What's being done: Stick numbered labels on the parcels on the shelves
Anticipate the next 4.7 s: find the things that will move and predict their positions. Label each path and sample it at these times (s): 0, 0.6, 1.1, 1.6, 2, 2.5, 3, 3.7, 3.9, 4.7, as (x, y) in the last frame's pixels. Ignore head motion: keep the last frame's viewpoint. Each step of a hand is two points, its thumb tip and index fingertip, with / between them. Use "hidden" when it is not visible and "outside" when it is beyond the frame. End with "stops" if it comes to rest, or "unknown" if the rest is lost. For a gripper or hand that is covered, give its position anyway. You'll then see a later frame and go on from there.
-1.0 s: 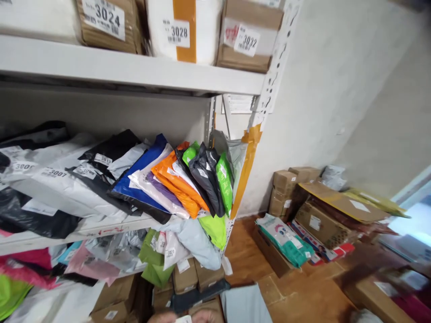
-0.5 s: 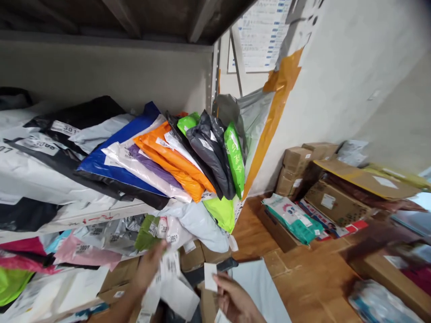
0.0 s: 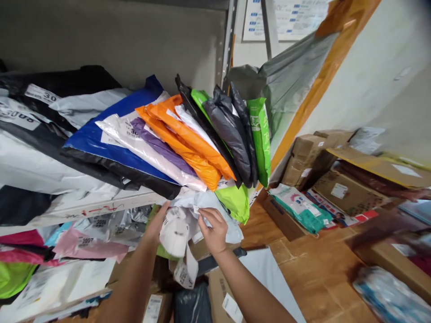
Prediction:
strip of numbered labels: (178, 244) (183, 254) (188, 264) (215, 277) (227, 267) (242, 251) (224, 224) (223, 243) (230, 278) outside
label 3022: (199, 212) (178, 206) (181, 201) (181, 201) (181, 201) (181, 201) (181, 201) (181, 201) (181, 201) hidden
label 3023: hidden hidden (194, 244) (220, 254) (231, 245) (258, 223) (243, 188) hidden hidden (236, 189)
label 3016: hidden hidden (187, 267) (222, 276) (228, 260) hidden hidden hidden hidden outside
label 3017: hidden hidden hidden hidden hidden (243, 256) hidden hidden hidden outside
right hand: (203, 216)/(197, 212) (176, 213)/(175, 201) (195, 254)/(190, 242) (223, 253)/(220, 249) (236, 243)/(235, 247) (263, 223)/(256, 224) (236, 185)/(239, 187) (233, 202)/(233, 192) (239, 242)/(231, 232) outside

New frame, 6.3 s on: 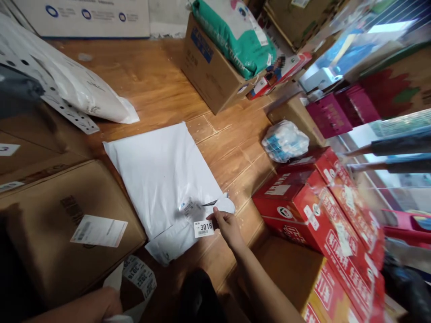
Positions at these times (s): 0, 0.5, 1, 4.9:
label 3016: (204, 228) (213, 252) hidden hidden
right hand: (213, 208)/(208, 222) (210, 247)/(214, 243) (199, 239)/(196, 247) outside

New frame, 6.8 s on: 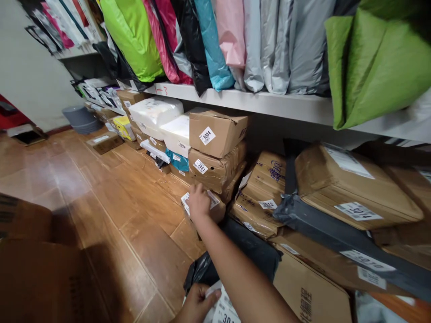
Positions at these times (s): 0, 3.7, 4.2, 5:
strip of numbered labels: (222, 308) hidden hidden outside

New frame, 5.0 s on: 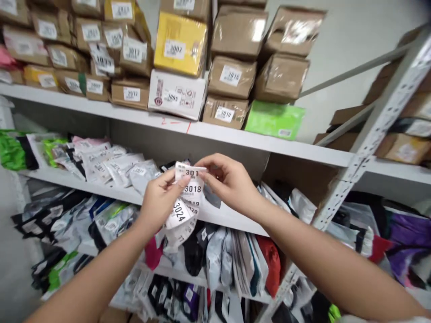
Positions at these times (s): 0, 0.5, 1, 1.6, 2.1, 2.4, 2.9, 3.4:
strip of numbered labels: (185, 205) (215, 141) (195, 133) (181, 128) (199, 132) (198, 130) (196, 118) (199, 118)
label 3017: (191, 172) (216, 111) (234, 30) stops
label 3018: (191, 189) (219, 131) (204, 102) (195, 85) (201, 81) outside outside outside
label 3019: (191, 204) (219, 147) (200, 118) (190, 103) (201, 94) (204, 102) (201, 95) (206, 85)
label 3020: (191, 213) (194, 168) (196, 134) (185, 121) (201, 111) (203, 120) (199, 112) (205, 103)
label 3021: hidden hidden (192, 148) (180, 135) (198, 129) (199, 136) (195, 126) (201, 118)
label 3022: hidden hidden hidden (177, 145) (198, 142) (197, 139) (197, 134) (197, 130)
left hand: (189, 175)/(187, 180) (222, 109)/(218, 120) (200, 100)/(196, 119) (189, 80)/(196, 95) (202, 81)/(207, 86) (203, 104)/(206, 118) (199, 96)/(205, 110) (201, 85)/(208, 94)
right hand: (200, 174)/(193, 171) (223, 106)/(223, 108) (242, 21)/(243, 13) (186, 84)/(190, 83) (203, 74)/(205, 75) outside outside (198, 86)/(200, 89)

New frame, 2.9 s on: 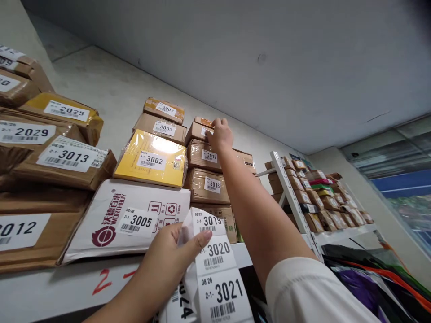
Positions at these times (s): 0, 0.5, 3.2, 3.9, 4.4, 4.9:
strip of numbered labels: (214, 269) (223, 271) hidden hidden outside outside
label 3019: (209, 222) (218, 209) (204, 120) stops
label 3020: (214, 253) (221, 234) hidden hidden (280, 315) (312, 297)
label 3021: (222, 296) (226, 269) hidden hidden outside outside
label 3022: outside (229, 307) hidden hidden outside outside
left hand: (216, 227)/(214, 241) (215, 211)/(212, 215) unknown
right hand: (207, 132)/(210, 125) (211, 212)/(207, 213) (214, 121)/(209, 119) (202, 131)/(197, 135) (283, 310)/(274, 314) (304, 293)/(298, 287)

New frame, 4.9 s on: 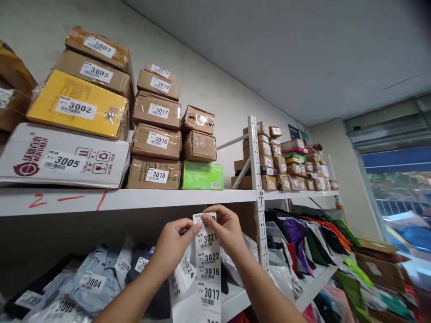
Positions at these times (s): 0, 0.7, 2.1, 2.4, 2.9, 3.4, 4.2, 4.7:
strip of numbered labels: (207, 269) (204, 253) (199, 231) (204, 219) (191, 224) (178, 225) (194, 219) (194, 212)
label 3020: (205, 219) (200, 200) (206, 175) stops
label 3021: (207, 240) (198, 218) (202, 185) (200, 164) (205, 144) stops
label 3022: (209, 258) (200, 239) (203, 197) (202, 179) (197, 184) (178, 184) (197, 176) (201, 122)
left hand: (201, 223)/(199, 234) (201, 201)/(196, 208) (202, 183)/(195, 193) (209, 177)/(202, 178) (195, 190)/(190, 202) (179, 192)/(174, 202) (197, 169)/(192, 182) (192, 178)/(184, 192)
right hand: (201, 217)/(203, 214) (200, 195)/(199, 195) (206, 182)/(208, 181) (207, 157)/(207, 160) (202, 145)/(209, 141) (204, 175)/(200, 164) (203, 172)/(201, 174) (206, 119)/(205, 119)

